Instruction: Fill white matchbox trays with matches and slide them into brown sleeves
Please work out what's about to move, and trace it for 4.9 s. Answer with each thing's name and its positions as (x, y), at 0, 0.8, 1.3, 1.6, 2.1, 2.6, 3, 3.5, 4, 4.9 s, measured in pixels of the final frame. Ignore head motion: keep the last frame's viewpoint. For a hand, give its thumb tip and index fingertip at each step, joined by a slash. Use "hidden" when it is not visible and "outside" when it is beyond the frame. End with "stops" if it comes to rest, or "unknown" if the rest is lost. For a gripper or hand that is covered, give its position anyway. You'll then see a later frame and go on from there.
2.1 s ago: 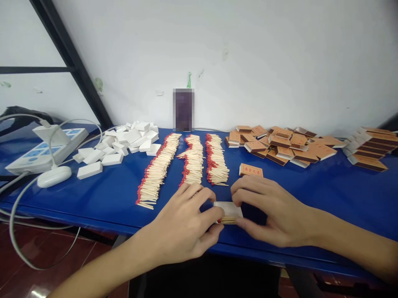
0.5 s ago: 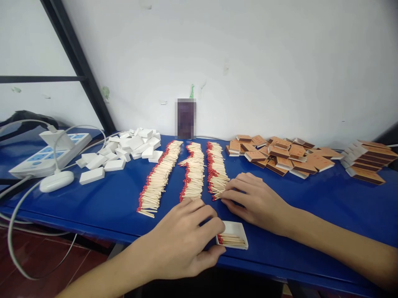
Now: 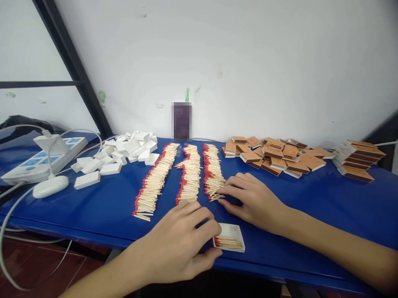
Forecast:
right hand: (220, 198)/(220, 197) (220, 201)/(220, 205) (222, 200)/(218, 203) (223, 202)/(220, 204) (226, 206)/(219, 206) (227, 206)/(217, 206) (225, 204)/(220, 204) (226, 203)/(222, 208) (226, 207)/(219, 208) (228, 198)/(220, 199)

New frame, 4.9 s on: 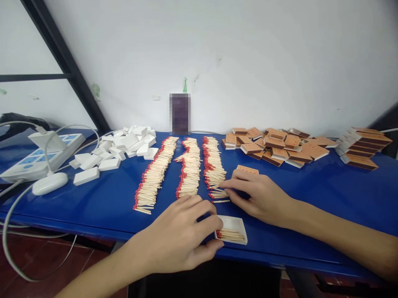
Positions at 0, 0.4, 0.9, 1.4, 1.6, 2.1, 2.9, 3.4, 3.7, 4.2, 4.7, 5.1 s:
right hand: (228, 189)/(220, 191) (226, 192)/(220, 196) (227, 189)/(218, 192) (221, 187)/(220, 189) (221, 187)/(219, 190) (221, 186)/(223, 191) (225, 187)/(221, 190) (225, 188)/(220, 191) (226, 190)/(219, 194) (226, 191)/(217, 194) (225, 192)/(217, 195) (224, 200)/(221, 204)

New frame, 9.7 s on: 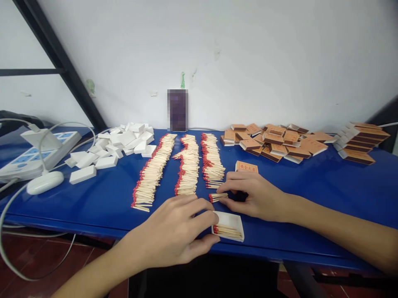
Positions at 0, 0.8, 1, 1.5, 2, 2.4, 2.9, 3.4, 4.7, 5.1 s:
right hand: (221, 197)/(218, 199) (222, 195)/(219, 196) (222, 190)/(219, 192) (221, 188)/(217, 191) (221, 189)/(215, 191) (222, 188)/(216, 191) (222, 192)/(214, 192) (221, 194)/(210, 191) (221, 190)/(211, 188) (220, 192)/(213, 191)

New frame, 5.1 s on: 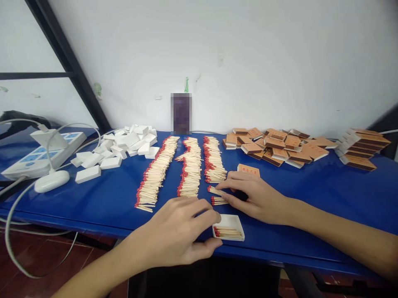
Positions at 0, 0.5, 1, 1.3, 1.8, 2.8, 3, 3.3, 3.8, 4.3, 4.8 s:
small bunch of red-tipped matches: (220, 199) (221, 199) (221, 197) (221, 197) (221, 196) (223, 198) (223, 199) (224, 197) (226, 198) (228, 196) (229, 192)
right hand: (222, 194)/(215, 193) (216, 190)/(215, 195) (219, 193)/(217, 197) (220, 195)/(217, 196) (217, 198)/(215, 197) (221, 199)/(218, 203) (220, 200)/(218, 204) (220, 199)/(217, 202) (224, 199)/(220, 205) (225, 197)/(224, 202) (225, 195)/(224, 198)

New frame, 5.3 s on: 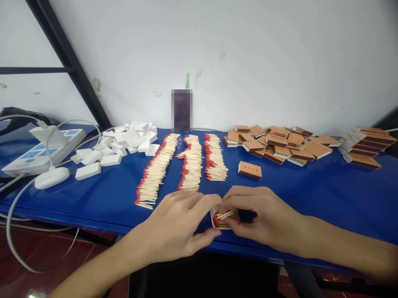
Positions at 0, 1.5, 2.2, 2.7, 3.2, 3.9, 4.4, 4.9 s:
left hand: (215, 229)/(219, 209) (218, 227)/(223, 211) (218, 232)/(218, 223) (218, 230)/(217, 222) (217, 228)/(222, 216) (219, 230)/(221, 218) (219, 231)/(222, 220) (218, 232)/(221, 221)
right hand: (227, 216)/(218, 221) (225, 215)/(226, 210) (226, 214)/(225, 211) (233, 212)/(226, 212) (229, 207)/(225, 211) (225, 181)/(219, 182) (222, 176)/(212, 170) (223, 180)/(218, 181)

